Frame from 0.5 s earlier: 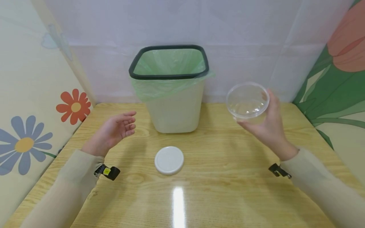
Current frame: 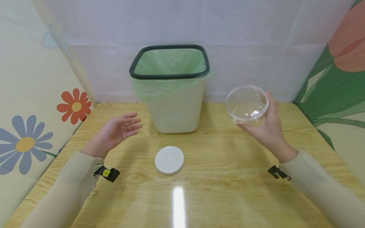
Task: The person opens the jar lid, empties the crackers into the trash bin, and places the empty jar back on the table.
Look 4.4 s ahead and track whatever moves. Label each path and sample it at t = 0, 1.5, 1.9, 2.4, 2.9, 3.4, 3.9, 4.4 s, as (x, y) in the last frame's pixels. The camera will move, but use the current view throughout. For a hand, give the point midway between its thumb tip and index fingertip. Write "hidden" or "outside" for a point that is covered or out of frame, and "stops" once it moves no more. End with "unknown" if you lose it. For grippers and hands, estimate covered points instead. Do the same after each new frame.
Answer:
clear plastic jar: (247, 106) (231, 127) (228, 131) (226, 134) (224, 136) (222, 138) (219, 142) (216, 144)
left hand: (129, 116) (130, 124) (131, 127) (132, 129) (133, 129) stops
right hand: (242, 108) (227, 128) (225, 131) (223, 134) (222, 136) (221, 137) (217, 142) (215, 143)

